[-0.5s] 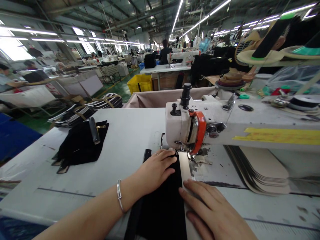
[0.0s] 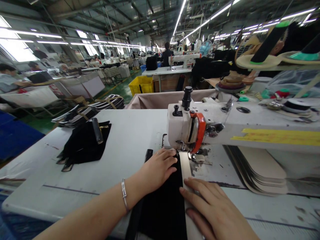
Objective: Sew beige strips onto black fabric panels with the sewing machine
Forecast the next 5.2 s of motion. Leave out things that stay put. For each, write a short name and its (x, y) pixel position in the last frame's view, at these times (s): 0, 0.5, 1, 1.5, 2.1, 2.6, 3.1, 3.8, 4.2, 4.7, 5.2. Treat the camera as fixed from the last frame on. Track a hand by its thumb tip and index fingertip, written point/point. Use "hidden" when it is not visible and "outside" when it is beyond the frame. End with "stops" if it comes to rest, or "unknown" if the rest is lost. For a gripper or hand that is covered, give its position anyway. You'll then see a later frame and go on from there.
black fabric panel with zipper: (160, 203) (163, 186) (163, 184) (163, 177) (163, 163) (163, 164) (161, 155) (161, 150) (160, 143) (160, 136) (159, 134)
beige rounded strip: (187, 193) (189, 199) (190, 196) (188, 188) (186, 176) (186, 176) (185, 167) (185, 162) (184, 158) stops
left hand: (176, 168)/(179, 160) outside/(185, 224) (182, 232)/(189, 219) (179, 189)/(182, 182) (178, 201)/(182, 191) (176, 202)/(182, 197) (176, 192)/(183, 187) (177, 181)/(182, 177) (177, 171)/(180, 169) (176, 162)/(179, 160) (174, 159)/(178, 159)
right hand: (193, 205)/(181, 189) (202, 233)/(189, 214) outside/(187, 228) (195, 221)/(183, 208) (195, 204)/(183, 192) (197, 205)/(182, 194) (194, 200)/(183, 191) (193, 195)/(181, 176) (189, 187)/(180, 171) (188, 181)/(180, 162) (187, 180)/(180, 161)

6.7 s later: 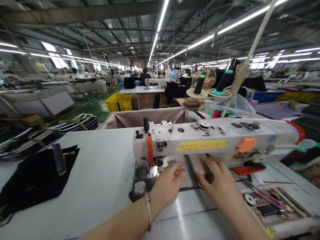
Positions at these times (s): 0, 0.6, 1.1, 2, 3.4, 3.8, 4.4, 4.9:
beige rounded strip: (200, 165) (197, 164) (171, 211) (152, 211) (155, 194) (152, 204) (152, 211) (155, 211)
black fabric panel with zipper: (36, 177) (36, 177) (36, 177) (36, 177) (46, 173) (17, 159) (99, 230) (130, 217)
left hand: (184, 174)/(186, 167) (190, 162)/(189, 161) (155, 237)/outside (138, 186)/(146, 181) (51, 178)/(64, 165) (27, 156)/(35, 151) (120, 181)/(119, 180) (145, 178)/(144, 178)
right hand: (199, 170)/(203, 160) (210, 176)/(208, 164) (179, 233)/(165, 222) (164, 184)/(153, 183) (165, 191)/(156, 183) (163, 189)/(154, 183) (156, 192)/(146, 185) (155, 193)/(148, 179)

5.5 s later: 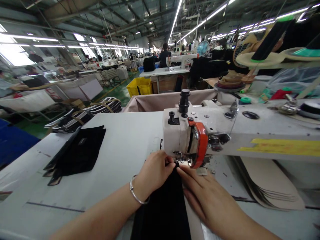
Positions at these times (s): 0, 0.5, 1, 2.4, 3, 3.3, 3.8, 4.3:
beige rounded strip: (191, 210) (193, 217) (198, 234) (188, 205) (191, 214) (193, 217) (190, 207) (187, 187)
black fabric panel with zipper: (162, 207) (163, 220) (165, 228) (157, 224) (162, 204) (163, 209) (159, 201) (159, 178)
left hand: (172, 164)/(173, 167) (172, 171)/(176, 169) outside (175, 180)/(179, 170) outside outside (177, 205)/(185, 188) (175, 186)/(182, 173)
right hand: (188, 190)/(177, 171) (193, 195)/(178, 179) (198, 225)/(183, 201) (196, 217)/(182, 197) outside/(191, 232) outside outside/(186, 236) (197, 223)/(182, 208)

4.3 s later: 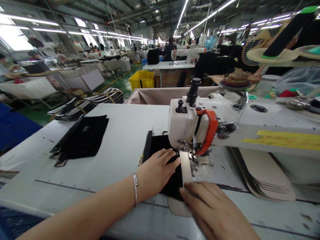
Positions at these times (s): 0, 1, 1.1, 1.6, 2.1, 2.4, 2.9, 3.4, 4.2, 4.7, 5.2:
beige rounded strip: (186, 175) (185, 163) (185, 162) (184, 159) (184, 157) (182, 156) (182, 156) (182, 156) hidden hidden hidden
black fabric panel with zipper: (162, 163) (160, 148) (160, 147) (160, 141) (160, 136) (160, 132) (160, 130) (159, 131) (157, 122) hidden hidden
beige rounded strip: (264, 165) (264, 165) (264, 165) (264, 165) (264, 165) (264, 165) (264, 165) (264, 165) (265, 164) (282, 171) (187, 213)
left hand: (175, 173)/(182, 163) (174, 183)/(180, 183) (174, 179)/(179, 179) (171, 173)/(178, 172) (174, 166)/(178, 165) (174, 157)/(177, 160) (171, 152)/(177, 156) (170, 153)/(177, 157) (172, 142)/(176, 142) (165, 152)/(173, 147) (172, 195)/(188, 193)
right hand: (194, 205)/(181, 193) (191, 190)/(180, 180) (190, 188)/(179, 178) (188, 187)/(180, 173) (188, 181)/(180, 167) (187, 180)/(180, 163) (186, 178)/(180, 159) (186, 178)/(180, 162) (251, 177)/(252, 164) (294, 179)/(291, 164) outside/(192, 232)

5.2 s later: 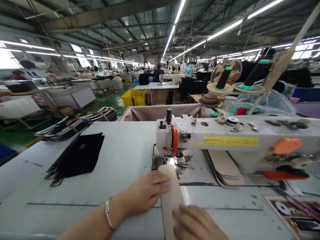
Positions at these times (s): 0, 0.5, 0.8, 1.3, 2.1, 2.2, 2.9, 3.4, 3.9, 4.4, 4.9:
beige rounded strip: (173, 203) (173, 203) (171, 198) (171, 196) (170, 197) (171, 197) (169, 185) (169, 191) (171, 195) (175, 195) (176, 193)
black fabric panel with zipper: (80, 155) (80, 155) (80, 155) (80, 155) (80, 155) (80, 155) (81, 154) (46, 133) (140, 203) (152, 199) (154, 197)
left hand: (162, 195)/(174, 190) (160, 187)/(165, 176) (158, 184)/(164, 176) (160, 175)/(166, 169) (158, 173)/(166, 168) (158, 173)/(166, 167) (87, 163)/(89, 156) (7, 119)/(28, 116) (163, 170)/(159, 166) (163, 165)/(162, 167) (160, 162)/(163, 164)
right hand: (190, 226)/(176, 218) (185, 188)/(167, 183) (180, 178)/(171, 173) (180, 173)/(171, 170) (179, 175)/(171, 170) (179, 174)/(171, 170) (180, 181)/(171, 171) (179, 182)/(171, 173) (173, 177)/(166, 172) (173, 176)/(166, 167) (173, 176)/(167, 166)

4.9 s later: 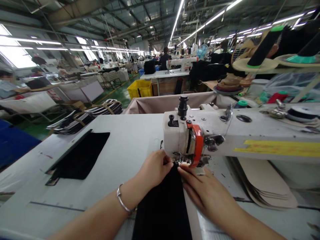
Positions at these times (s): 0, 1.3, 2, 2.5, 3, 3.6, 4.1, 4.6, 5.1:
beige rounded strip: (191, 210) (192, 219) (189, 207) (188, 205) (191, 217) (190, 210) (187, 192) (185, 179) (184, 172)
black fabric panel with zipper: (162, 207) (163, 227) (159, 221) (159, 219) (162, 205) (161, 202) (159, 180) (160, 167) (158, 159)
left hand: (170, 164)/(172, 166) (173, 181)/(177, 169) (174, 179)/(178, 169) (174, 176)/(178, 166) outside (177, 217)/(187, 199) (176, 190)/(185, 178) (175, 206)/(183, 202) (176, 196)/(180, 193)
right hand: (186, 183)/(178, 169) (195, 226)/(182, 200) (194, 221)/(182, 198) (193, 213)/(180, 194) outside/(193, 239) unknown

